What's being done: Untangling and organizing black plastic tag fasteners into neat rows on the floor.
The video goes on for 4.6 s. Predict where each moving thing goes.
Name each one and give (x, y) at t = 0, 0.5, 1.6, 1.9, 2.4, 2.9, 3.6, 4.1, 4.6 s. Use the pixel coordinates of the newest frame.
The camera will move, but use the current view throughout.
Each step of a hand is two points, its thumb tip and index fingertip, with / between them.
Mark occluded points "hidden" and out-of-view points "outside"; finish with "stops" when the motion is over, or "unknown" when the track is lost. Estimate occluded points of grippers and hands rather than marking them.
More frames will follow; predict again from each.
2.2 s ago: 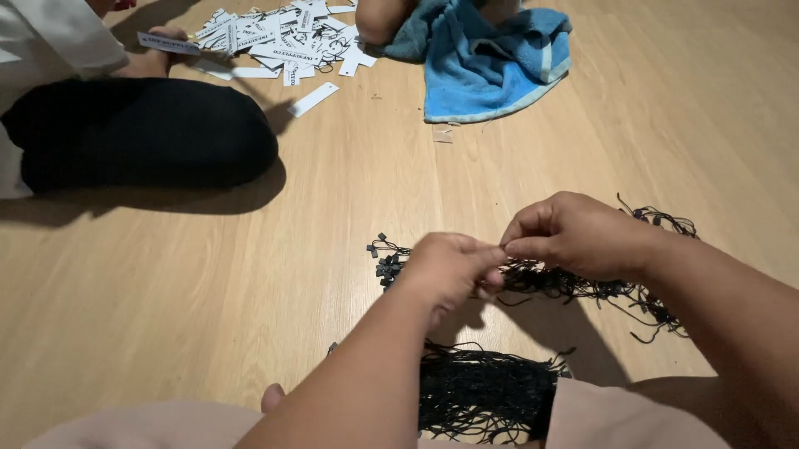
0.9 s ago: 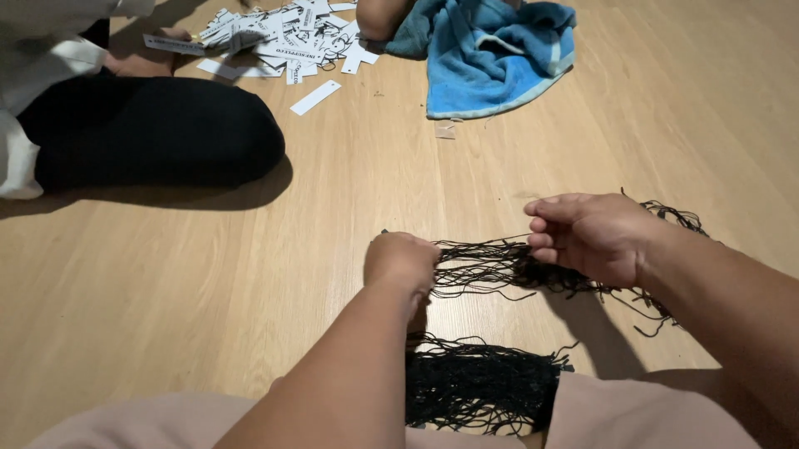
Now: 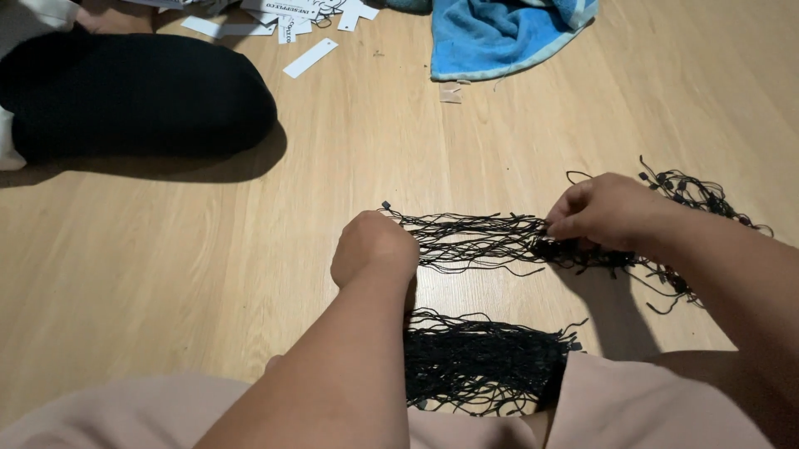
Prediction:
black string tag fastener: hidden hidden (525, 220) (521, 219) (516, 245) (509, 202) (488, 212) (474, 225) hidden
left hand: (388, 246)/(393, 250) (395, 246)/(397, 247) (522, 216)/(523, 229) (484, 249)/(482, 257) (518, 209)/(509, 226) (517, 217)/(487, 196) (408, 229)/(414, 224) (387, 239)/(386, 242) (429, 214)/(438, 223)
right hand: (559, 237)/(557, 238) (651, 243)/(643, 244) (528, 199)/(513, 217) (559, 214)/(554, 214) (510, 219)/(510, 231) (511, 204)/(507, 218) (558, 186)/(554, 191) (539, 228)/(543, 228) (622, 228)/(598, 242)

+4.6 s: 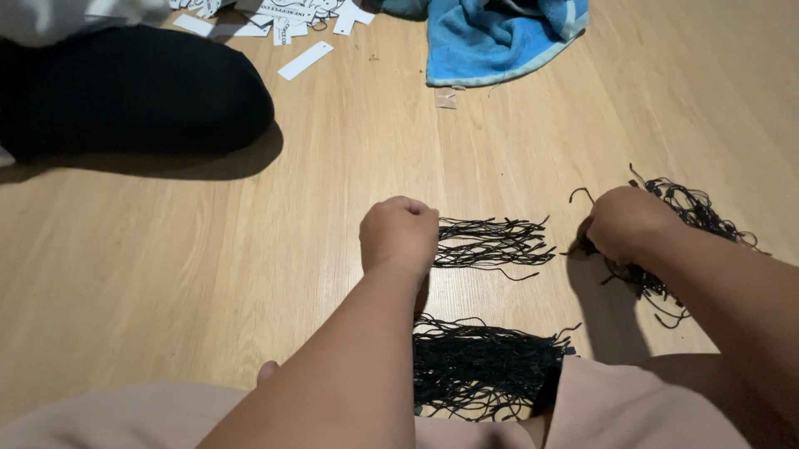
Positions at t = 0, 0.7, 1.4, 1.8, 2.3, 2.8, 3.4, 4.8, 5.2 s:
black string tag fastener: hidden (521, 222) (531, 281) (520, 250) (542, 261) (541, 258) (561, 240) (500, 217) (475, 240)
left hand: (424, 218)/(432, 227) (494, 263)/(492, 216) (520, 288)/(524, 291) (535, 269)/(531, 247) (553, 287)/(554, 271) (538, 258)/(548, 277) (447, 215)/(459, 211) (420, 231)/(422, 240) (380, 248)/(392, 256)
right hand: (611, 233)/(588, 246) (534, 222)/(524, 218) (560, 288)/(543, 284) (533, 252)/(525, 255) (541, 253)/(531, 248) (540, 301)/(504, 280) (572, 263)/(587, 278) (577, 200)/(574, 210) (545, 241)/(550, 244)

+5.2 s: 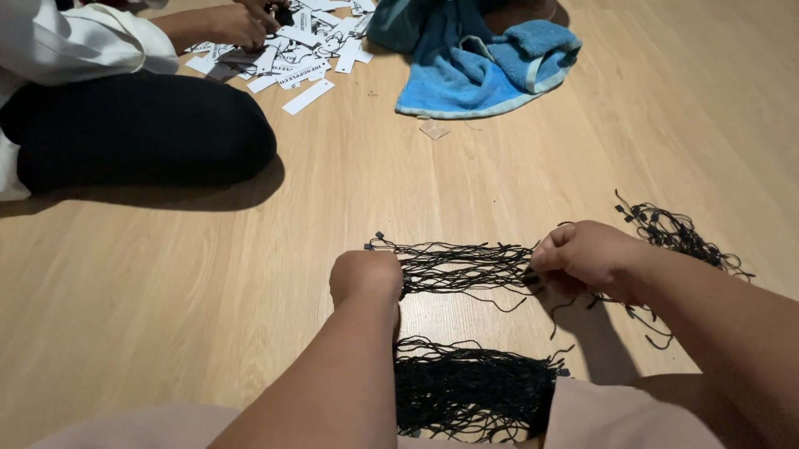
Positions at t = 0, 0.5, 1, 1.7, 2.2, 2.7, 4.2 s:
black string tag fastener: hidden hidden hidden hidden hidden (581, 240) (546, 269)
left hand: (377, 272)/(388, 280) (378, 279)/(386, 284) (377, 287)/(389, 281) (402, 263)/(416, 265) (432, 258)/(438, 264) (457, 270)/(460, 272) (556, 288)/(531, 269)
right hand: (533, 263)/(538, 266) (533, 267)/(541, 272) (609, 243)/(607, 256) (631, 253)/(629, 242) (611, 243)/(610, 249) (605, 244)/(594, 251) (543, 256)/(535, 246)

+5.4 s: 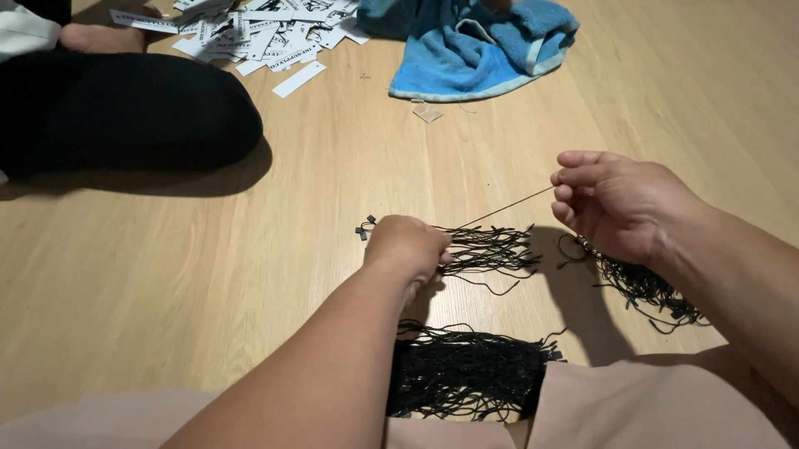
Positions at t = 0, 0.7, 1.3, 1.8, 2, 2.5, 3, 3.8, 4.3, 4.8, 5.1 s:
black string tag fastener: (502, 208) (490, 267) (463, 247) (459, 249) hidden hidden hidden hidden hidden hidden hidden
black string tag fastener: hidden hidden hidden hidden hidden hidden (580, 222) (582, 231) (572, 248) (524, 230) (499, 222)
left hand: (438, 239)/(448, 248) (490, 253)/(481, 259) (388, 238)/(391, 242) (366, 250)/(377, 256) (378, 257)/(384, 260) (443, 247)/(445, 255) (500, 285)/(506, 273) (533, 295)/(532, 273) (542, 292)/(539, 273) (513, 265)/(519, 268) (416, 246)/(427, 251)
right hand: (565, 174)/(565, 159) (488, 263)/(479, 225) (535, 257)/(529, 254) (536, 258)/(529, 258) (552, 247)/(546, 244) (608, 250)/(605, 252) (598, 211)/(589, 208) (620, 267)/(592, 265) (582, 224)/(569, 229) (542, 202)/(529, 186) (574, 190)/(573, 179)

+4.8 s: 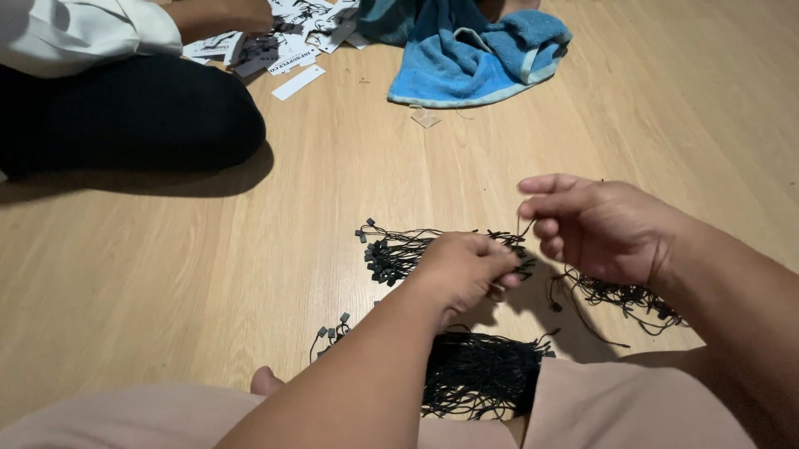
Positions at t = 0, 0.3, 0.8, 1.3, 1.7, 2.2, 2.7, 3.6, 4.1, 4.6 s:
black string tag fastener: (522, 229) (497, 221) (467, 239) (467, 240) hidden hidden hidden hidden hidden hidden
black string tag fastener: hidden hidden hidden hidden hidden (579, 228) (536, 236) (525, 231) (472, 246) hidden
left hand: (511, 262)/(517, 266) (417, 243)/(427, 249) (375, 248)/(387, 253) (372, 254)/(381, 260) (437, 251)/(440, 247) (477, 272)/(478, 265) (510, 256)/(504, 230) (437, 243)/(456, 248) (386, 247)/(400, 256) (427, 248)/(436, 244)
right hand: (539, 202)/(527, 187) (569, 192)/(569, 182) (530, 252)/(530, 243) (534, 252)/(530, 247) (599, 265)/(590, 262) (592, 246)/(603, 249) (554, 238)/(548, 247) (594, 232)/(594, 235) (540, 248)/(531, 245) (618, 253)/(629, 270)

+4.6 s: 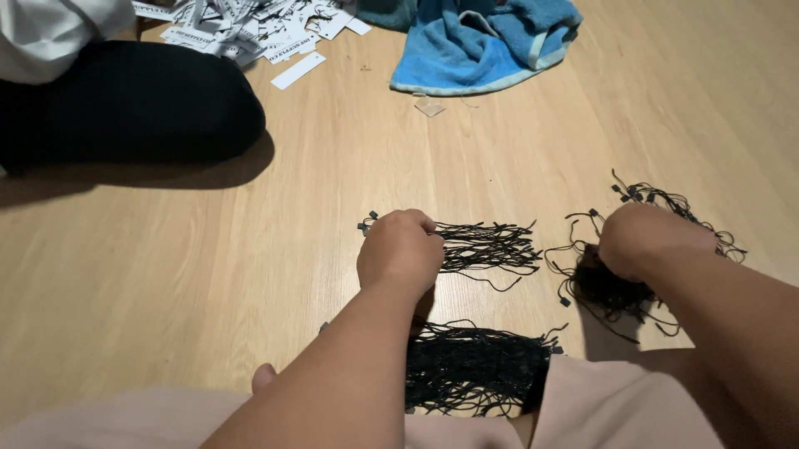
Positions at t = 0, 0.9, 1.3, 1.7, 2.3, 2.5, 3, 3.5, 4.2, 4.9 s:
black string tag fastener: hidden (532, 254) (510, 215) (497, 218) (483, 229) (467, 220) (461, 225) (455, 240) (457, 241) hidden
left hand: (425, 246)/(434, 242) (527, 257)/(526, 246) (480, 224)/(484, 234) (437, 238)/(445, 253) (491, 209)/(495, 217) (472, 179)/(485, 188) (414, 223)/(398, 219) (393, 248)/(389, 250) (383, 251)/(381, 251) (392, 247)/(387, 244)
right hand: (625, 248)/(636, 265) (546, 250)/(538, 265) (540, 215)/(535, 234) (548, 208)/(547, 210) (482, 217)/(473, 184) (469, 233)/(468, 252) (501, 228)/(512, 249) (514, 246)/(517, 259) (528, 249)/(521, 254) (552, 239)/(551, 234)

